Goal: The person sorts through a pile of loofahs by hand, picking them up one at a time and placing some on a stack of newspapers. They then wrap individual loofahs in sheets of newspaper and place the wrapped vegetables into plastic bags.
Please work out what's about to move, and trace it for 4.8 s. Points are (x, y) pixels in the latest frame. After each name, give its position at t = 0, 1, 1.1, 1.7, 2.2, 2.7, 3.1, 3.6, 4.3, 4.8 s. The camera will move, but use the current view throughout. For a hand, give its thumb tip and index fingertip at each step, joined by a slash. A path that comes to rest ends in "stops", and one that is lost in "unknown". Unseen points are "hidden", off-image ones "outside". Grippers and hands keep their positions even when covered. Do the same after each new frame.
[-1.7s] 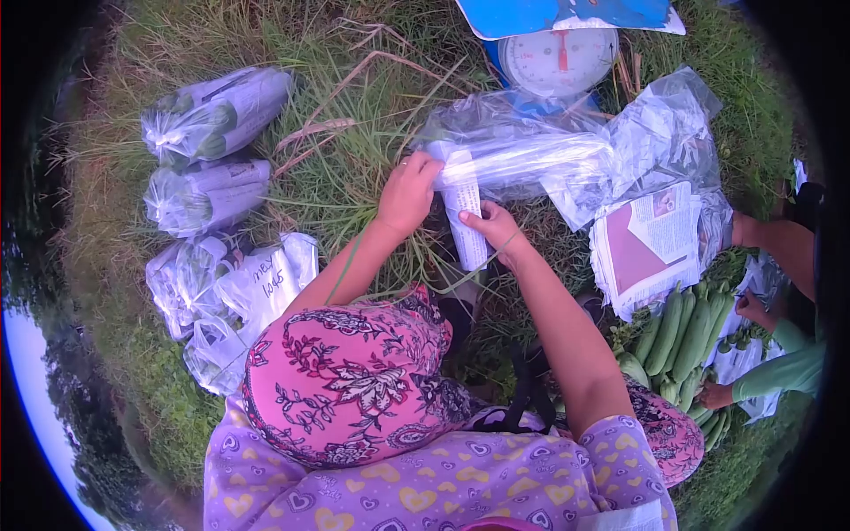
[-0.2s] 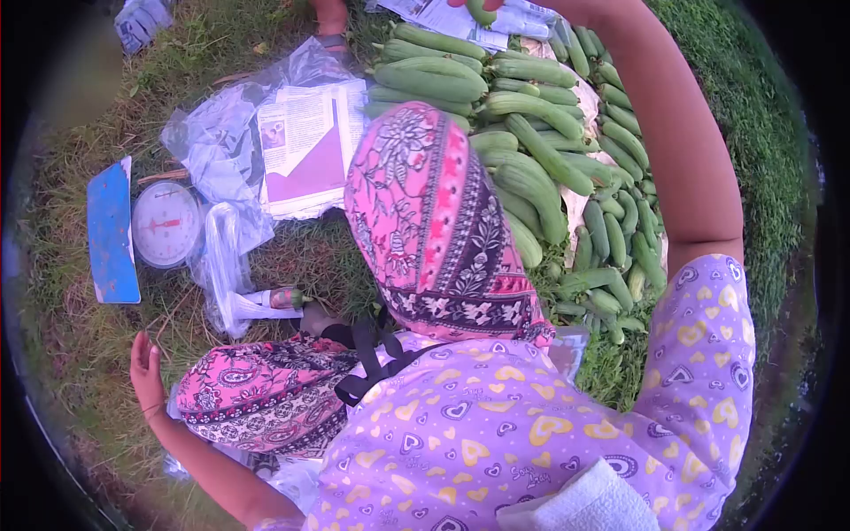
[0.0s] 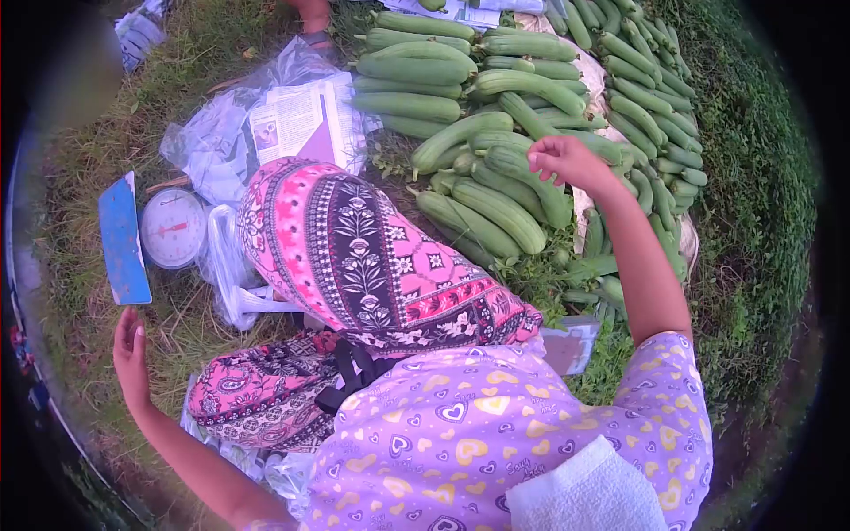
long slender green loofah: (467, 223) (455, 201) (435, 164) (292, 158) (304, 166) (297, 160) (297, 160) (300, 152) (301, 146) (235, 180)
newspaper sheet with maroon and blue print: (297, 130) (297, 130) (297, 130) (297, 130) (297, 130) (297, 130) (304, 147) (300, 144) (299, 135) (245, 176)
left hand: (137, 327)/(127, 308) (270, 282)/(259, 262) (274, 271)/(265, 255) (272, 214)/(268, 205) (285, 209)/(280, 190) (280, 201)/(283, 196) (283, 194)/(280, 192) (273, 170)/(270, 166) (287, 168)/(294, 170) (209, 174)/(217, 162)
right hand: (529, 160)/(531, 161) (438, 194)/(442, 155) (431, 148)/(439, 106) (330, 136)/(331, 132) (344, 136)/(342, 135) (329, 180)/(325, 172) (339, 181)/(342, 178) (309, 169)/(315, 158) (302, 152)/(285, 138) (221, 168)/(215, 157)

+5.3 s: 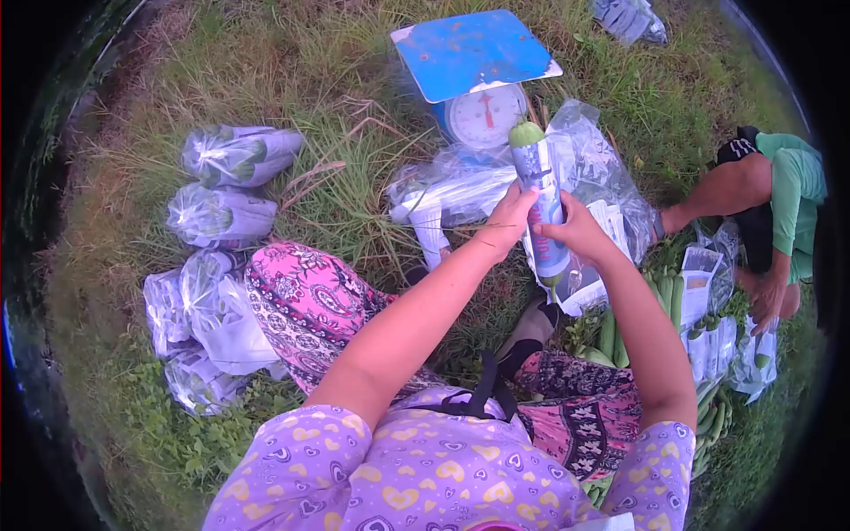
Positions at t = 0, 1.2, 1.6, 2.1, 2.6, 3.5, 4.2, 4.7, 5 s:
long slender green loofah: (541, 202) (453, 232) (453, 217) (455, 231) stops
newspaper sheet with maroon and blue print: (542, 207) (453, 231) (454, 216) (456, 231) stops
clear plastic bag: (445, 190) (460, 181) (458, 181) (458, 182) (460, 182) (439, 192) (475, 191) stops
left hand: (533, 189)/(535, 180) (441, 183)/(437, 170) (440, 191)/(432, 175) (439, 192)/(432, 175) (442, 198)/(434, 173) (419, 233)/(412, 219) (501, 220)/(494, 183) (567, 265)/(569, 230) (567, 277)/(570, 244)
right hand: (536, 232)/(541, 205) (449, 228)/(466, 213) (451, 229)/(456, 214) (435, 254)/(434, 241) (425, 244)/(438, 225) (449, 237)/(449, 229) (717, 349)/(723, 328) (698, 408)/(689, 396) (702, 372)/(689, 358)

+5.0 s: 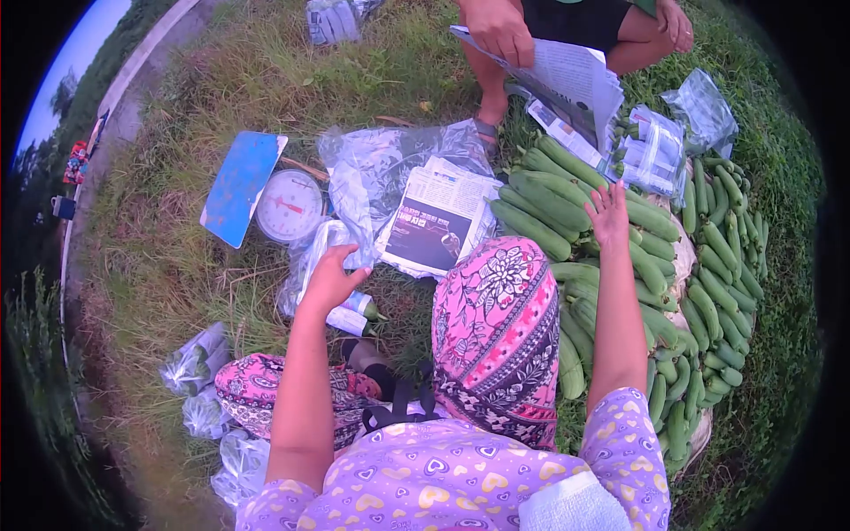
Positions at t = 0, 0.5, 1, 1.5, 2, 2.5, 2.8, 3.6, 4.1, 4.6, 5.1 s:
thick pale green loofah: (568, 362) (568, 362) (568, 362) (568, 362) (568, 362) (568, 362) (557, 352) (460, 191) (450, 206) (458, 199) (422, 168)
newspaper sheet with green and blue advert: (558, 82) (558, 82) (558, 82) (558, 82) (558, 82) (558, 82) (558, 82) (558, 82) (558, 82) (391, 172) (404, 173)
left hand: (365, 272)/(353, 248) (382, 253)/(372, 246) (387, 254)/(380, 246) (376, 250)/(373, 241) (381, 256)/(378, 247) (381, 261)/(378, 251) (389, 263)/(386, 252) (437, 231)/(427, 194) (367, 216)/(373, 194) (360, 203)/(371, 191) (385, 210)/(388, 204)
right hand: (622, 183)/(609, 184) (529, 205)/(516, 210) (556, 248)/(555, 245) (569, 373)/(584, 361) (527, 379)/(542, 359) (534, 376)/(550, 354) (560, 379)/(585, 354) (462, 157)/(481, 112) (431, 194)/(437, 186) (443, 182)/(443, 183) (412, 173)/(414, 153)

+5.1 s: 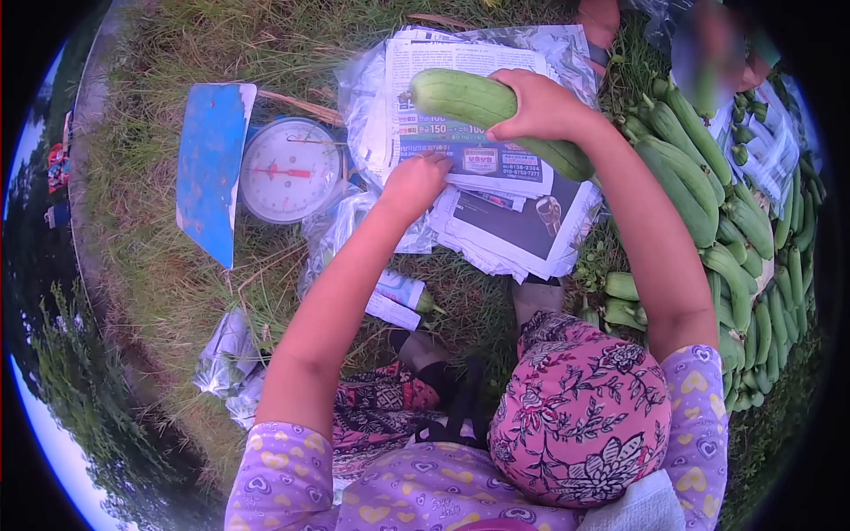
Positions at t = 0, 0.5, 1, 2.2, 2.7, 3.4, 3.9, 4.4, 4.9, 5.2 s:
thick pale green loofah: (502, 113) (467, 137) (472, 138) (461, 118) (449, 123) (437, 172) (422, 177) (439, 199) (431, 207) (430, 217)
newspaper sheet with green and blue advert: (467, 113) (465, 107) (467, 103) (464, 99) (449, 122) (441, 174) (426, 177) (442, 199) (435, 206) (435, 215)
left hand: (441, 179)/(446, 167) (439, 177)/(440, 172) (441, 180)/(441, 174) (427, 118)/(420, 106) (435, 130)/(441, 118) (415, 163)/(422, 147) (408, 164)/(409, 150) (420, 181)/(431, 150) (403, 172)/(415, 158) (381, 178)/(410, 164)
right hand: (495, 136)/(492, 90) (477, 146)/(465, 115) (505, 173)/(507, 172) (475, 132)/(460, 102) (453, 144)/(450, 110) (433, 179)/(450, 117) (435, 202)/(439, 152) (445, 215)/(442, 169) (430, 206)/(444, 185) (432, 219)/(429, 224)

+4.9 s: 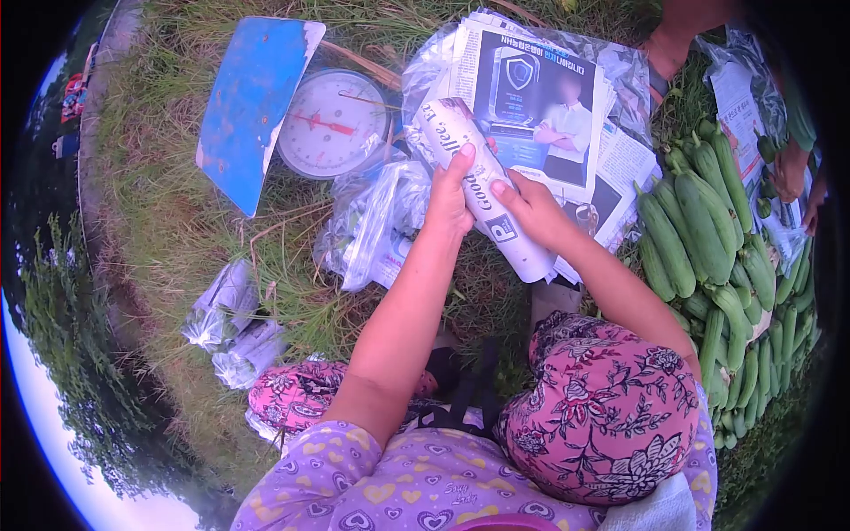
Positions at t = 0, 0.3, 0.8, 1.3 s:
thick pale green loofah: (483, 190) (484, 199) (433, 192) (478, 258)
newspaper sheet with green and blue advert: (483, 190) (483, 200) (432, 193) (475, 260)
left hand: (471, 148)/(478, 137) (450, 148)/(475, 141) (423, 164)/(415, 153) (414, 245)/(384, 213)
right hand: (490, 188)/(499, 171) (495, 202)/(482, 207) (462, 237)/(473, 179) (484, 281)/(490, 232)

